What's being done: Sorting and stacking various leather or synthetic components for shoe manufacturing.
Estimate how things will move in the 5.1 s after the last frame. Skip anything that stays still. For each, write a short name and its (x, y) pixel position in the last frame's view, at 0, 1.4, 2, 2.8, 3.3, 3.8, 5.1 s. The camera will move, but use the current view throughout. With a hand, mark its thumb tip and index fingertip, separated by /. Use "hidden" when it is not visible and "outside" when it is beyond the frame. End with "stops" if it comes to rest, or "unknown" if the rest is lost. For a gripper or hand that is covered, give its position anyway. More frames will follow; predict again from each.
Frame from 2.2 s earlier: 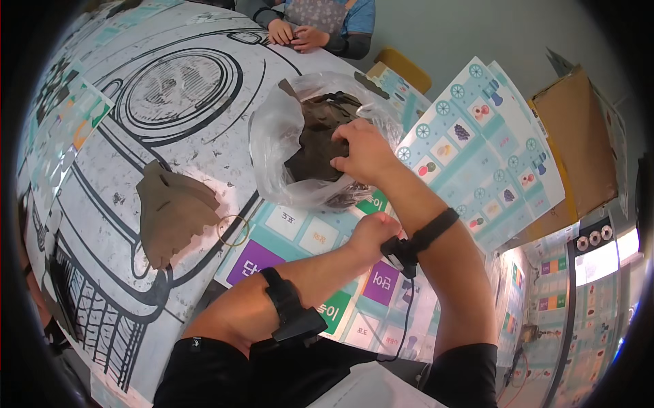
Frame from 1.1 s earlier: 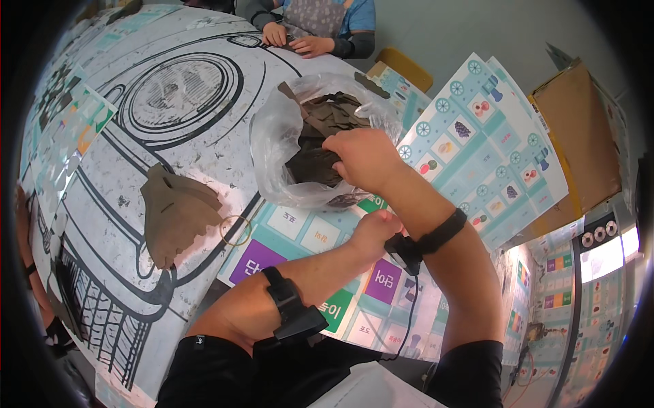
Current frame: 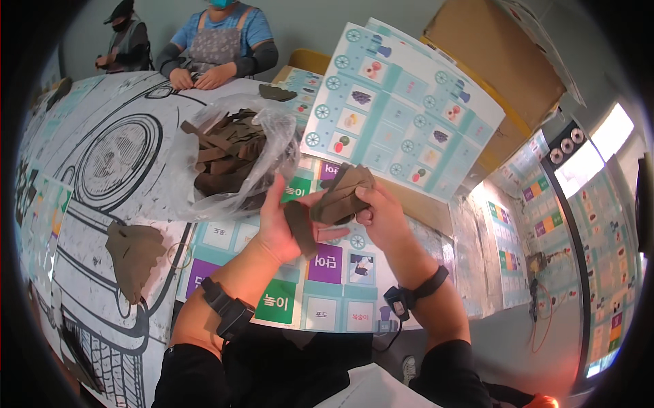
bundle of brown leather strips: (337, 198) (309, 211) (323, 225) (300, 205) (301, 203) (301, 202) (324, 225)
small stack of brown leather strips: hidden (363, 194) (349, 191) (342, 192) (335, 181) (331, 185) (343, 192)
left hand: (275, 174)/(336, 187) (317, 208)/(321, 203) (334, 230)/(338, 215) (313, 204)/(312, 197) (314, 203)/(312, 195) (313, 201)/(311, 193) (332, 230)/(336, 215)
right hand: (361, 190)/(353, 180) (390, 198)/(391, 191) (343, 213)/(345, 207) (360, 186)/(361, 177) (335, 203)/(345, 162) (328, 203)/(343, 172) (343, 216)/(342, 216)

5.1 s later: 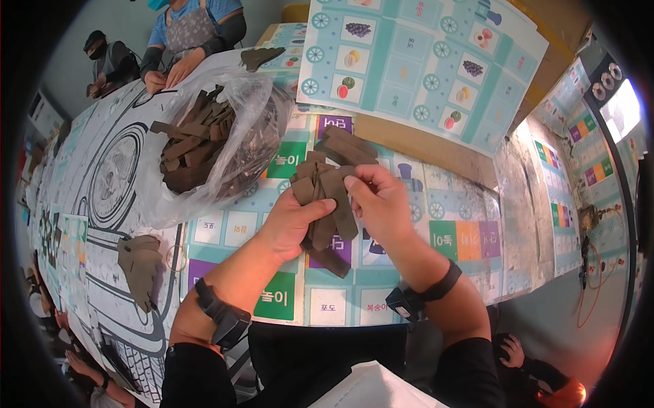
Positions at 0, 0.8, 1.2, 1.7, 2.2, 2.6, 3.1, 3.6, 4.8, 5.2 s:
bundle of brown leather strips: (324, 197) (310, 192) (303, 184) (329, 185) (316, 202) (382, 222) (399, 239) (400, 244) (407, 248) (407, 249)
left hand: (332, 203)/(337, 182) (328, 196)/(330, 179) (318, 183)/(319, 169) (325, 200)/(328, 163) (326, 196)/(309, 161) (350, 265)/(358, 196) (369, 257)/(376, 205) (356, 219)/(384, 199) (382, 256)/(407, 218) (381, 255)/(406, 225)
right hand: (347, 181)/(347, 181) (363, 176)/(365, 158) (322, 212)/(330, 195) (319, 217)/(322, 197) (334, 209)/(317, 212) (399, 243)/(395, 217) (408, 261)/(415, 229) (401, 257)/(408, 222) (411, 258)/(414, 227) (420, 266)/(431, 238)

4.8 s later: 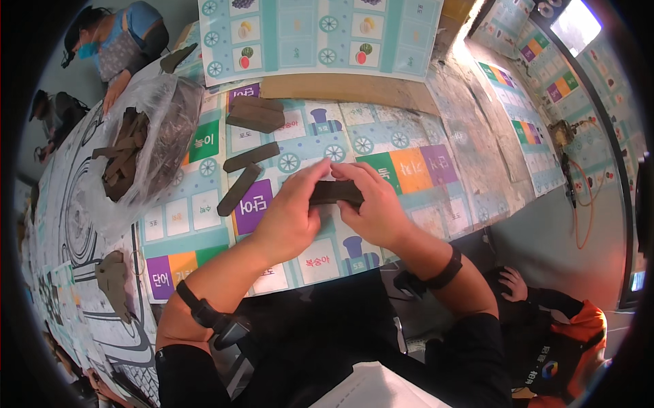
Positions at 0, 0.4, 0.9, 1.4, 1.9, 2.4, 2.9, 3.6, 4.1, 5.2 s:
bundle of brown leather strips: (335, 192) (338, 193) (341, 192) (342, 194) (308, 204) (294, 172) (312, 89) (283, 83) stops
single brown leather strip: (238, 190) (238, 190) (238, 190) (238, 190) (238, 190) (238, 190) (238, 190) (246, 182) (272, 172) (266, 167)
single brown leather strip: (251, 157) (251, 157) (251, 157) (251, 157) (251, 157) (251, 157) (251, 157) (251, 157) (251, 157) (268, 166)
left hand: (312, 207)/(324, 160) (312, 206)/(326, 168) (315, 207)/(332, 175) (318, 205)/(334, 169) (307, 208)/(298, 149) (277, 179)/(259, 134) (219, 145)/(210, 126) (250, 200)/(238, 187) (259, 187)/(252, 175) (252, 178)/(251, 167)
right hand: (346, 202)/(336, 167) (362, 209)/(363, 176) (351, 234)/(375, 183) (357, 208)/(363, 166) (331, 213)/(328, 203) (316, 179)/(313, 167) (319, 102)/(325, 84) (284, 140)/(277, 126) (288, 179)/(286, 162) (285, 173)/(280, 162)

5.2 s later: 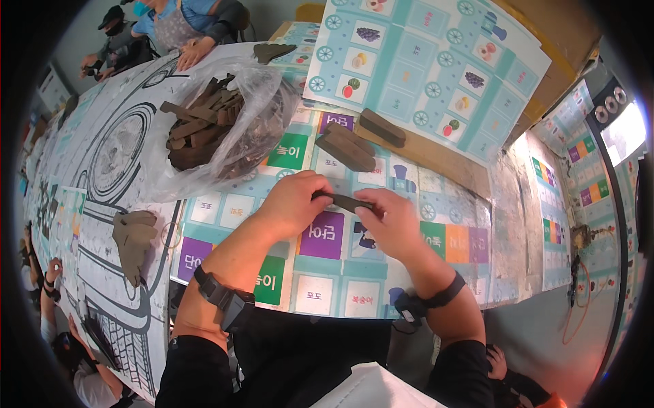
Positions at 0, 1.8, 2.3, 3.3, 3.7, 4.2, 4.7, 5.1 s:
single brown leather strip: (345, 202) hidden (476, 204) (373, 209) (353, 207) (345, 202) (357, 140) hidden
single brown leather strip: (345, 201) hidden (474, 204) (372, 208) (353, 206) (345, 201) (358, 139) hidden
left hand: (323, 204)/(326, 193) (336, 176)/(335, 167) (326, 147)/(348, 161) (357, 217)/(358, 207) (339, 211)/(337, 207) (340, 202)/(340, 204) (331, 178)/(322, 169) (301, 136)/(308, 134)
right hand: (359, 213)/(357, 201) (397, 199)/(393, 196) (426, 216)/(419, 216) (383, 206)/(376, 210) (373, 209)/(370, 201) (363, 215)/(362, 202) (362, 149)/(368, 139) (385, 149)/(394, 144)

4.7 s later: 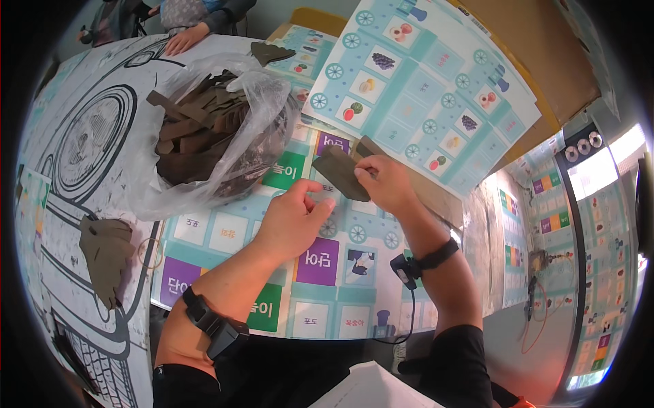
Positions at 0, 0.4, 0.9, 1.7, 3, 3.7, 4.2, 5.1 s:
left hand: (330, 205)/(316, 193) (304, 158)/(307, 155) (311, 119)/(323, 128) (314, 121)/(319, 128) (310, 205)/(306, 200) (327, 237)/(315, 220) (335, 241)/(325, 225) (330, 251)/(325, 245)
right hand: (355, 176)/(360, 165) (379, 179)/(382, 172) (370, 179)/(368, 173) (371, 172)/(365, 173) (356, 217)/(355, 226) (352, 227)/(348, 225) (346, 238)/(344, 232) (342, 253)/(338, 248)

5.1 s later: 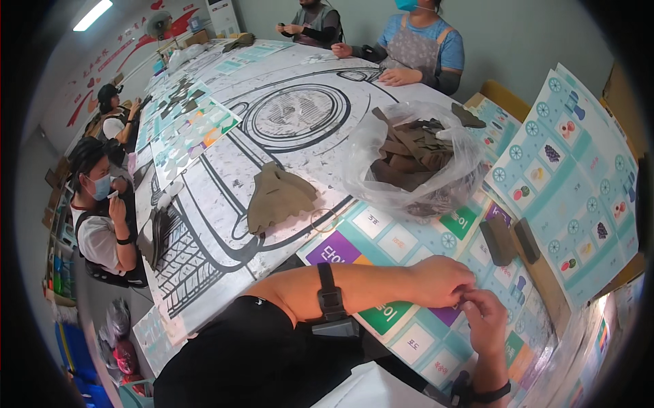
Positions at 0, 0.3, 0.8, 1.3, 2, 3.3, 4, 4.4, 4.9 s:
left hand: (459, 299)/(458, 293) (456, 295)/(455, 290) (458, 282)/(458, 279) (458, 285)/(459, 282) (459, 279)/(458, 274) (453, 306)/(453, 292) (453, 309)/(455, 292) (451, 306)/(454, 292) (455, 310)/(457, 293)
right hand: (467, 306)/(466, 300) (464, 312)/(462, 298) (461, 318)/(463, 283) (464, 314)/(465, 285) (456, 323)/(462, 281) (461, 311)/(467, 291) (459, 315)/(465, 298) (458, 313)/(463, 302) (499, 307)/(498, 299)

